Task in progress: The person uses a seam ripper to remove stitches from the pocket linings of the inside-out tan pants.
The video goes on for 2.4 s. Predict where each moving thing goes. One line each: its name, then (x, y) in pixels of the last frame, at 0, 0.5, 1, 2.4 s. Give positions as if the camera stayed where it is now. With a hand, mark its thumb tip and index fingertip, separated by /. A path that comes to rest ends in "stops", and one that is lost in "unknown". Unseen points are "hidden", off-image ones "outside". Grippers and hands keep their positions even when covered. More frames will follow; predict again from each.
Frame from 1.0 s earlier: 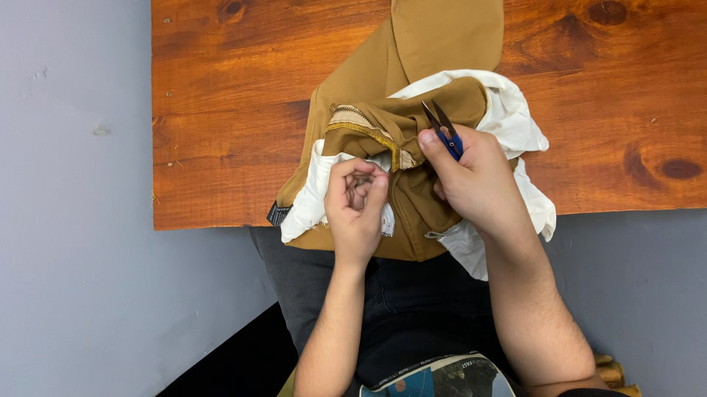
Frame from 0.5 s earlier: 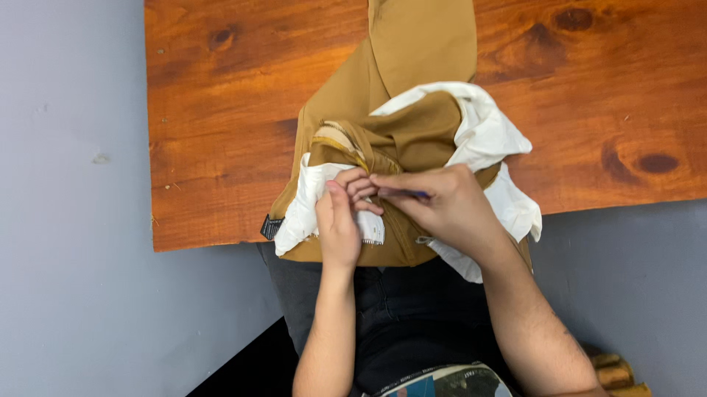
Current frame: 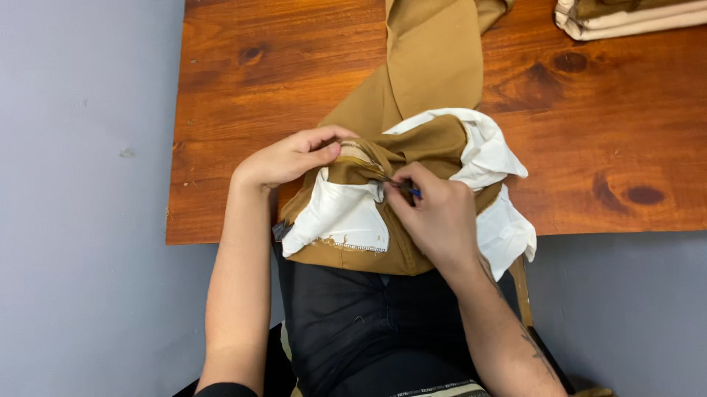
tan pants with white pocket linings: (403, 163) (403, 163) (413, 162) (419, 153)
blue thread snips: (409, 190) (431, 202) (450, 191) (551, 147)
left hand: (343, 142)/(364, 139) (343, 177)/(335, 164) (373, 194)/(340, 179) (394, 188)/(376, 182)
right hand: (390, 186)/(395, 186) (419, 190)/(423, 197) (430, 179)/(434, 182) (528, 150)/(526, 149)

